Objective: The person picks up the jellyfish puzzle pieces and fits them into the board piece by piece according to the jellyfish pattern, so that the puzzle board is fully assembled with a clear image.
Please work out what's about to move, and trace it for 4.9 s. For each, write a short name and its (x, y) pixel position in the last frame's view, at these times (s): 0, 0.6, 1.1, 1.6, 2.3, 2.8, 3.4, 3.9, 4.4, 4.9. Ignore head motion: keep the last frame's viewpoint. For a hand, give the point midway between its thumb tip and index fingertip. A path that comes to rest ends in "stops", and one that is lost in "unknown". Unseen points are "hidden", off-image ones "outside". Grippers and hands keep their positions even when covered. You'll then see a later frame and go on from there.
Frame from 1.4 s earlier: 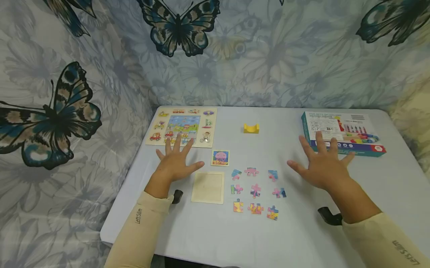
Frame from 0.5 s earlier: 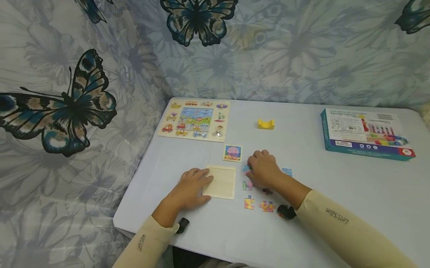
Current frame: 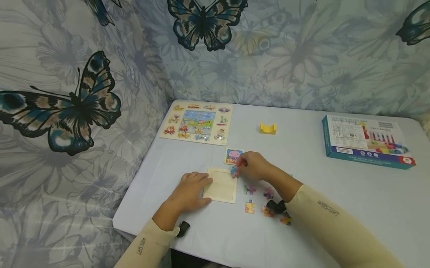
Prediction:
blue and pink corner jigsaw piece: (234, 171) (212, 175) stops
pink jellyfish-head edge jigsaw piece: (266, 174) (266, 174) (265, 173) (264, 173) (220, 175) stops
blue corner jigsaw piece with pink patch: (289, 177) (289, 177) (289, 177) (289, 177) (289, 177) (289, 177) (289, 178) (288, 178) (241, 175) (230, 175)
left hand: (218, 190) (218, 188) (218, 187) (219, 188) (220, 187) (220, 187) (221, 188) (224, 189) (225, 189) (228, 190)
right hand: (244, 170) (219, 172) (242, 167) (270, 174) (226, 175) (227, 173) (255, 168) (296, 180) (254, 174) (239, 174)

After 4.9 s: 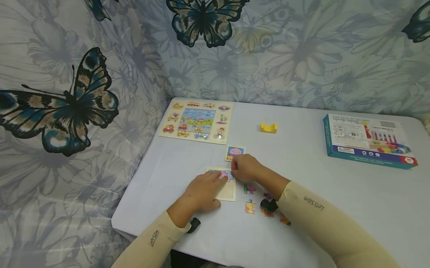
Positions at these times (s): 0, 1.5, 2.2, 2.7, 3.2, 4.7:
green and pink edge jigsaw piece: (249, 189) (243, 184) (210, 181) stops
left hand: (228, 189) (212, 192) (212, 192) (211, 191) stops
right hand: (239, 173) (249, 185) (216, 183) (217, 181) stops

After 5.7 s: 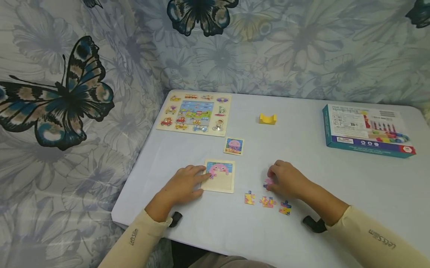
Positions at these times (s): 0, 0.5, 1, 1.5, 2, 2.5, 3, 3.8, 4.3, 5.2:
pink and purple center jigsaw piece: (269, 182) (234, 176) (215, 174) (217, 174) stops
pink and dark blue edge jigsaw piece: (294, 186) (294, 186) (294, 186) (293, 187) (293, 187) (292, 188) (278, 183) (226, 177) stops
left hand: (213, 182) (214, 183) (216, 185) (217, 186) (217, 186) (221, 185) (220, 187) (223, 183) (223, 184) (210, 193)
right hand: (274, 185) (242, 174) (223, 172) (226, 170) (240, 167) (294, 188) (284, 184) (231, 177) (233, 175) (254, 198)

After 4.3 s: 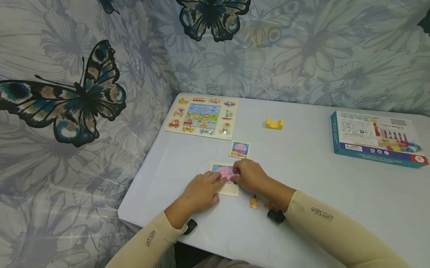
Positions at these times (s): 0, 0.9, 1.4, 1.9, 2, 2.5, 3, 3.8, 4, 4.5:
yellow corner jigsaw piece: (254, 202) (254, 201) (236, 190) (214, 185) stops
orange and pink edge jigsaw piece: (270, 205) (270, 205) (270, 205) hidden hidden hidden hidden (269, 207) (268, 205) (251, 198)
left hand: (228, 187) (215, 196) (211, 200) (213, 198) (214, 197) (214, 196) (215, 196) stops
right hand: (239, 178) (259, 202) (242, 189) (220, 181) (220, 182) (222, 179) (228, 179) (276, 209) (274, 208) (258, 197)

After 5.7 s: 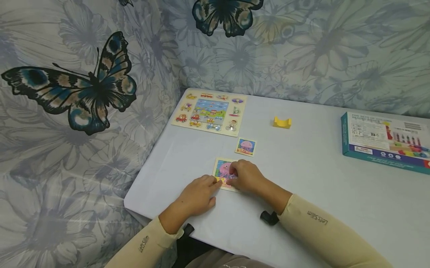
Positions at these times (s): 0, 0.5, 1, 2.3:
left hand: (224, 190) (224, 190) (230, 193) (234, 193)
right hand: (234, 181) (236, 179) (290, 204) (242, 179)

